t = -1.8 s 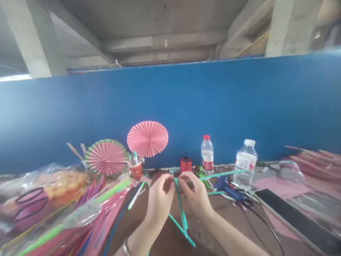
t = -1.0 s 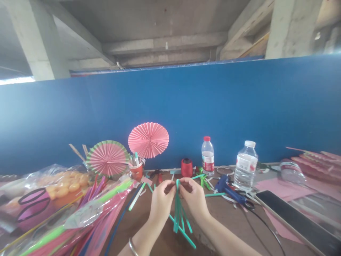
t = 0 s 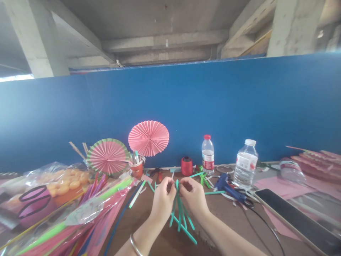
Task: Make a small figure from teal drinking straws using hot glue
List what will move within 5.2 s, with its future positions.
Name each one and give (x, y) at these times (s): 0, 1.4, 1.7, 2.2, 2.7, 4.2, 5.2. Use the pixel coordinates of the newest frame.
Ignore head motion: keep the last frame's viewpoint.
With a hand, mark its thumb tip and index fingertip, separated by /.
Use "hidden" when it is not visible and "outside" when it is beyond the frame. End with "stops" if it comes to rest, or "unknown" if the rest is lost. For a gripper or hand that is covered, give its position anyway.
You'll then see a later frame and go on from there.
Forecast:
bunch of folded teal straws: (177, 191) (177, 193) (178, 194) (175, 192) (176, 198) (179, 200) (179, 202)
left hand: (174, 184)/(176, 186) (175, 185)/(178, 187) (175, 186)/(178, 187) (173, 181)/(174, 183) (175, 190)/(177, 194) (179, 195)/(179, 195) (178, 194)/(178, 196)
right hand: (182, 186)/(179, 185) (182, 185)/(177, 187) (182, 185)/(177, 188) (183, 183)/(178, 180) (180, 192)/(180, 191) (183, 196)/(180, 196) (184, 198)/(180, 200)

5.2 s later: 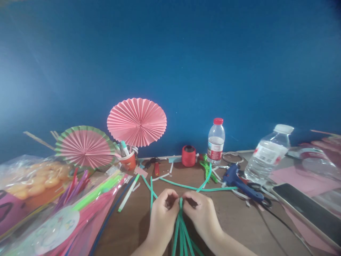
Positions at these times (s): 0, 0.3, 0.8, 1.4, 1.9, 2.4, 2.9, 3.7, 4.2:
bunch of folded teal straws: (181, 208) (178, 203) (179, 204) (178, 206) (177, 207) (181, 205) (182, 204) (183, 201) (181, 199)
left hand: (179, 199)/(179, 201) (178, 194)/(177, 193) (180, 195)/(179, 193) (183, 197)/(180, 197) (182, 199)/(179, 199) (182, 195)/(180, 195) (180, 196)/(179, 195) (177, 210)/(183, 211) (173, 201)/(179, 197)
right hand: (187, 202)/(181, 204) (189, 195)/(182, 191) (184, 198)/(181, 196) (183, 199)/(182, 199) (183, 201)/(182, 201) (185, 198)/(184, 200) (187, 195)/(184, 197) (189, 205)/(187, 203) (186, 205)/(184, 208)

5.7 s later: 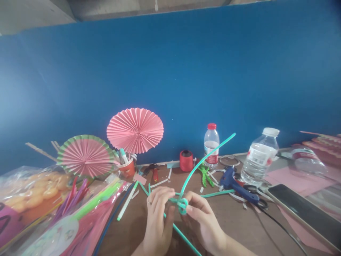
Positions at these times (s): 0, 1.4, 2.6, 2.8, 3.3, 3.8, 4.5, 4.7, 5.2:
bunch of folded teal straws: (182, 204) (179, 199) (183, 204) (182, 204) (183, 204) (182, 201) (177, 199) (176, 198) (180, 201)
left hand: (171, 207)/(174, 198) (172, 204)/(176, 206) (174, 203)/(182, 209) (174, 203)/(181, 208) (176, 204)/(183, 208) (173, 203)/(180, 205) (170, 201)/(172, 200) (174, 202)/(172, 198) (179, 202)/(181, 205)
right hand: (186, 208)/(188, 211) (184, 203)/(179, 193) (190, 202)/(189, 211) (190, 202)/(189, 212) (190, 201)/(194, 209) (189, 194)/(190, 203) (185, 191)/(184, 197) (184, 196)/(181, 198) (184, 193)/(186, 202)

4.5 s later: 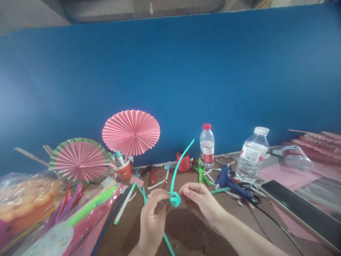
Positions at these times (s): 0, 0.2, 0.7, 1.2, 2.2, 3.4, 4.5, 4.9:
bunch of folded teal straws: (175, 199) (173, 198) (178, 201) (176, 199) (175, 202) (176, 205) (167, 195) (172, 198)
left hand: (168, 201)/(170, 201) (172, 203)/(170, 199) (177, 202)/(178, 205) (175, 197)/(174, 197) (171, 198)/(171, 194) (180, 206)/(177, 199) (169, 200)/(169, 193) (171, 199)/(170, 196)
right hand: (182, 190)/(181, 197) (181, 196)/(178, 198) (181, 192)/(183, 202) (178, 193)/(180, 202) (179, 193)/(182, 201) (179, 195)/(183, 204) (179, 200)/(176, 189) (185, 201)/(181, 197)

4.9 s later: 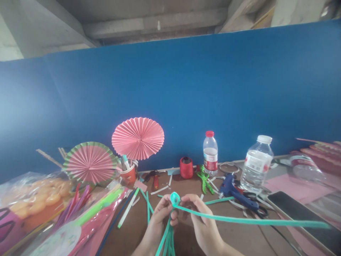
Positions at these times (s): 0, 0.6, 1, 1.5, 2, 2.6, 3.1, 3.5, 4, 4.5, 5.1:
bunch of folded teal straws: (175, 203) (179, 205) (181, 205) (182, 206) (181, 205) (181, 205) (182, 205) (182, 205) (181, 206) (181, 206) (181, 209)
left hand: (174, 204)/(173, 201) (180, 205)/(175, 200) (181, 209)/(178, 203) (180, 209)/(179, 205) (178, 202)/(177, 203) (179, 207)/(180, 206) (180, 209)/(180, 203) (179, 208)/(180, 204) (179, 208)/(179, 204) (181, 209)/(179, 201) (183, 211)/(179, 200)
right hand: (187, 206)/(183, 203) (182, 210)/(184, 207) (184, 205)/(182, 208) (183, 206)/(180, 210) (184, 203)/(179, 207) (182, 206)/(177, 206) (183, 205)/(180, 210) (184, 204)/(181, 208) (185, 203)/(183, 209) (187, 202)/(185, 208) (186, 204)/(188, 204)

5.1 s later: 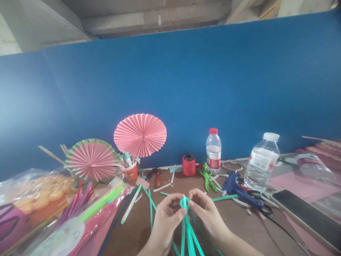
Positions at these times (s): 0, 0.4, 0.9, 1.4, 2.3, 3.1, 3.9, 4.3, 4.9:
left hand: (186, 208)/(183, 197) (187, 210)/(184, 199) (186, 208)/(185, 197) (188, 210)/(187, 200) (188, 211)/(187, 201) (182, 203)/(179, 197) (185, 205)/(184, 203) (186, 203)/(186, 208) (187, 205)/(186, 209)
right hand: (190, 201)/(192, 202) (188, 203)/(188, 200) (191, 204)/(189, 199) (190, 203)/(192, 201) (189, 204)/(194, 202) (186, 202)/(193, 196) (191, 198)/(193, 210) stops

